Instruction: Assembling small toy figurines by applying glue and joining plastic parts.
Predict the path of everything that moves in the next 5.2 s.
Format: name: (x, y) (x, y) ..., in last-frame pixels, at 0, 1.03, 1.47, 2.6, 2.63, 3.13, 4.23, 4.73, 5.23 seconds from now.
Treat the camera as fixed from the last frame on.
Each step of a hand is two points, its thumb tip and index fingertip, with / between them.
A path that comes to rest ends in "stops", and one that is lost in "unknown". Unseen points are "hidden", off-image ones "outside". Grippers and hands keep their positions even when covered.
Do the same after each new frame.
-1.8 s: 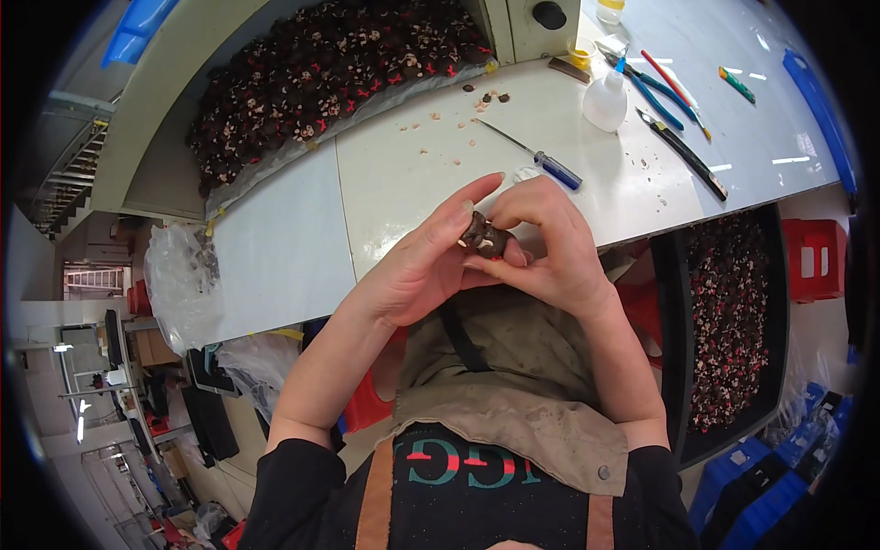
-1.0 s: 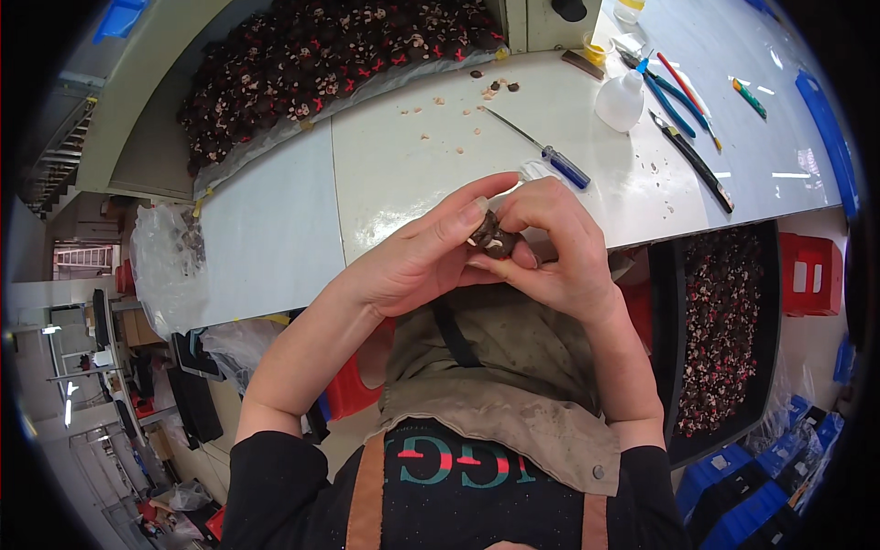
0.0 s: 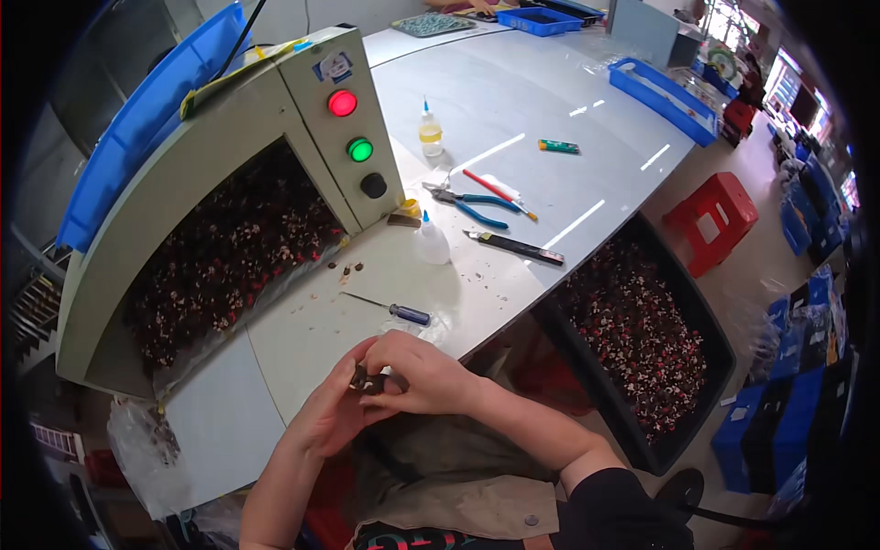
small brown toy figurine: (366, 379) (348, 355) (346, 380) (355, 374) stops
left hand: (349, 360)/(378, 344) (317, 346)/(348, 336) (324, 356)/(360, 342) stops
right hand: (370, 402)/(373, 373) (351, 383)/(359, 354) (351, 400)/(356, 371) stops

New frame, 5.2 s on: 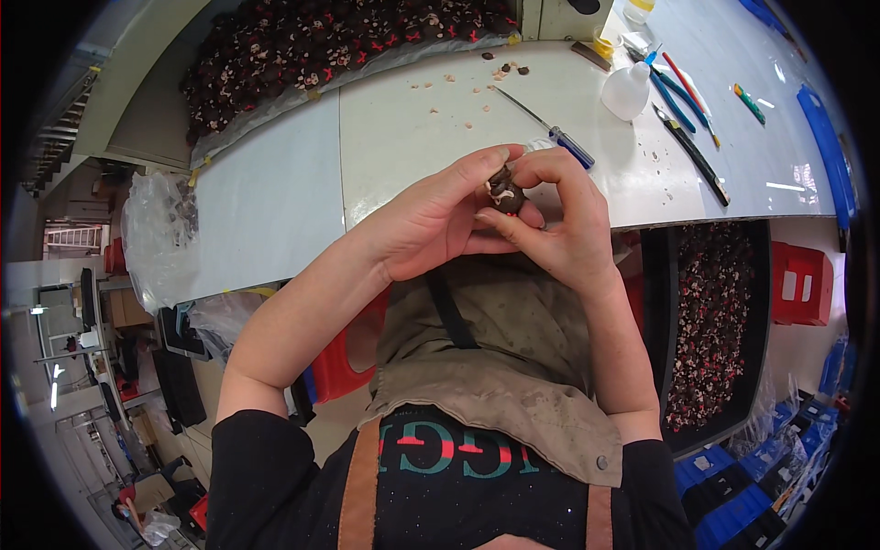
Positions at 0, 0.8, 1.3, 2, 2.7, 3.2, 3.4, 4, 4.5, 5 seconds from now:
small brown toy figurine: (505, 190) (505, 191) (502, 194) (507, 189) (499, 287) (508, 300) (507, 301) (512, 294) (533, 313) (520, 334)
left hand: (492, 149)/(529, 156) (493, 147)/(532, 157) (490, 150)/(526, 161) (496, 151)/(523, 151) (503, 252)/(534, 225) (508, 259)/(535, 272) (506, 256)/(534, 268) (511, 265)/(531, 265) (531, 272)/(558, 250) (523, 354)/(523, 255)
right hand: (490, 215)/(526, 181) (490, 213)/(526, 181) (487, 218)/(523, 185) (496, 215)/(529, 181) (500, 314)/(536, 294) (500, 330)/(538, 316) (500, 328)/(539, 316) (502, 322)/(548, 316) (520, 333)/(557, 317) (538, 354)/(536, 310)

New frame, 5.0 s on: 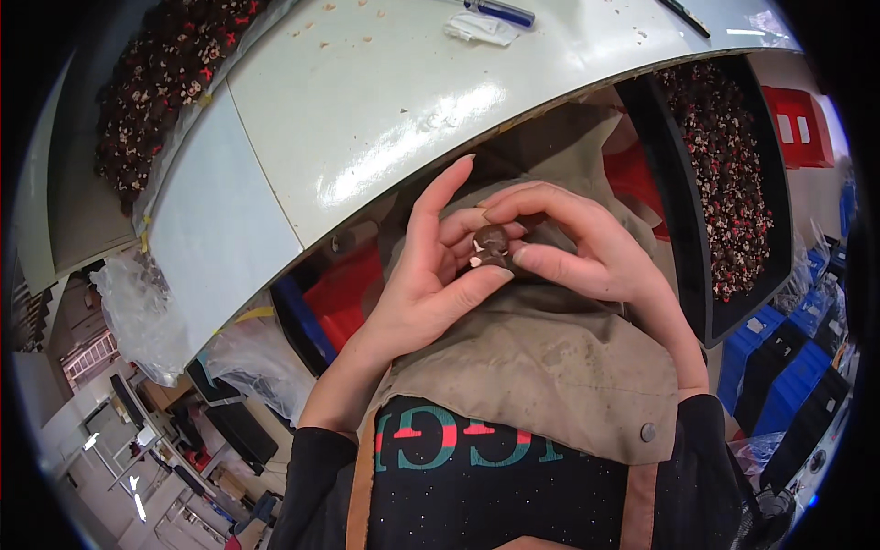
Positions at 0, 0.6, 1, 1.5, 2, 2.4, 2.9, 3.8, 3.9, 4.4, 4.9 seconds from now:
small brown toy figurine: (491, 249) (524, 268) (513, 253) (519, 244) (511, 244) (507, 238) (486, 239) (486, 258) (488, 257) (501, 260) (504, 267)
black utility knife: (683, 15) (683, 15) (683, 15) (683, 15) (683, 15) (683, 15) (683, 15) outside (696, 13) (608, 234) (526, 266)
left hand: (500, 270)/(462, 162) (539, 303)/(505, 182) (527, 280)/(501, 182) (526, 265)/(504, 194) (506, 261)/(486, 189) (473, 257)/(467, 237) (491, 261)/(481, 211) (490, 273)/(499, 218) (492, 277)/(501, 221) (506, 289)/(513, 226) (502, 295)/(513, 233)
right hand: (521, 264)/(499, 216) (546, 264)/(525, 240) (551, 258)/(545, 211) (519, 268)/(532, 222) (521, 268)/(530, 224) (520, 253)/(527, 222) (505, 256)/(510, 219) outside (697, 5)/outside (611, 247)/(588, 228) (531, 277)/(540, 261)

